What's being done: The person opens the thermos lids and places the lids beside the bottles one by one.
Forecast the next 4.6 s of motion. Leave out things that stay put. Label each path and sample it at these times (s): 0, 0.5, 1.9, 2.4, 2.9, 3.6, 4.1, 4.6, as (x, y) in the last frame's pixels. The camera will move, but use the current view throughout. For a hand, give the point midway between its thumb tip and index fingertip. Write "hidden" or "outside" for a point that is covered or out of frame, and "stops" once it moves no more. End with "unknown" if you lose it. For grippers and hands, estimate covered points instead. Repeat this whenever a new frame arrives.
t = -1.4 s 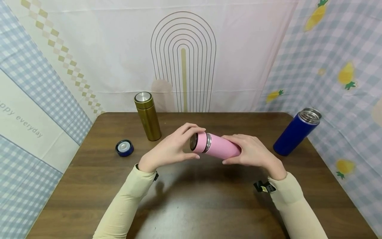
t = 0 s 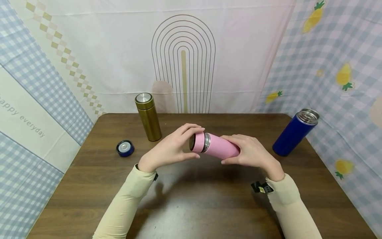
pink thermos bottle: (223, 148) (222, 148) (221, 150) (224, 144) (231, 138) (240, 135) (242, 134) (251, 128)
pink thermos lid: (198, 142) (197, 142) (189, 147) (152, 121) (99, 112) (88, 130) (95, 138) (100, 146)
left hand: (203, 143) (200, 143) (188, 146) (153, 118) (99, 111) (90, 128) (98, 137) (103, 145)
right hand: (221, 151) (221, 152) (220, 153) (224, 147) (230, 140) (238, 135) (241, 134) (250, 129)

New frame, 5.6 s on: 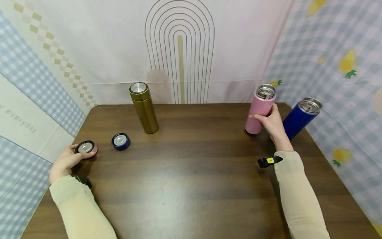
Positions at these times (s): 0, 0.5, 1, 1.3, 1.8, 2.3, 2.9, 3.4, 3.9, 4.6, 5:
gold thermos bottle: (146, 114) (146, 114) (146, 114) (146, 114) (146, 114) (146, 114) (146, 114) (146, 114) (138, 115) (147, 110) (172, 110)
gold thermos lid: (139, 90) (139, 90) (139, 90) (139, 90) (139, 90) (139, 90) (139, 90) (139, 90) (141, 92) (153, 86) (172, 82)
left hand: (88, 149) (87, 148) (78, 136) (77, 128) (95, 116) (110, 112) (109, 111) (107, 110) (106, 110) (112, 111) (120, 112)
right hand: (259, 109) (256, 111) (262, 110) (261, 110) (270, 110) (255, 107) (186, 100) (155, 108) (148, 112) (157, 108) (179, 108)

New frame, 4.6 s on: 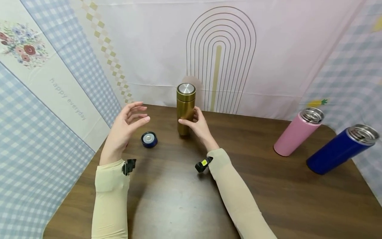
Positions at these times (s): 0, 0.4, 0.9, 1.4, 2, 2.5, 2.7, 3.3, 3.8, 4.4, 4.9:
gold thermos bottle: (185, 115) (208, 116) (225, 140) (218, 151) (215, 150) (213, 148) (212, 145) (218, 146) stops
gold thermos lid: (186, 92) (206, 89) (208, 119) (198, 137) (195, 139) (192, 136) (191, 136) (195, 135) (193, 137) stops
left hand: (148, 110) (155, 112) (177, 121) (198, 136) (196, 140) (194, 137) (191, 136) (193, 135) (192, 141) stops
right hand: (187, 113) (208, 115) (224, 141) (218, 153) (216, 152) (215, 149) (214, 147) (218, 147) stops

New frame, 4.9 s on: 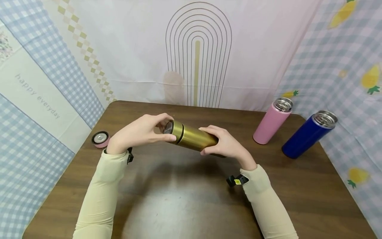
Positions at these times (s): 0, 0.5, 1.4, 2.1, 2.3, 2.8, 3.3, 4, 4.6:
gold thermos bottle: (198, 139) (198, 139) (201, 140) (200, 141) (201, 140) (202, 140) (203, 140) (204, 139) (206, 137)

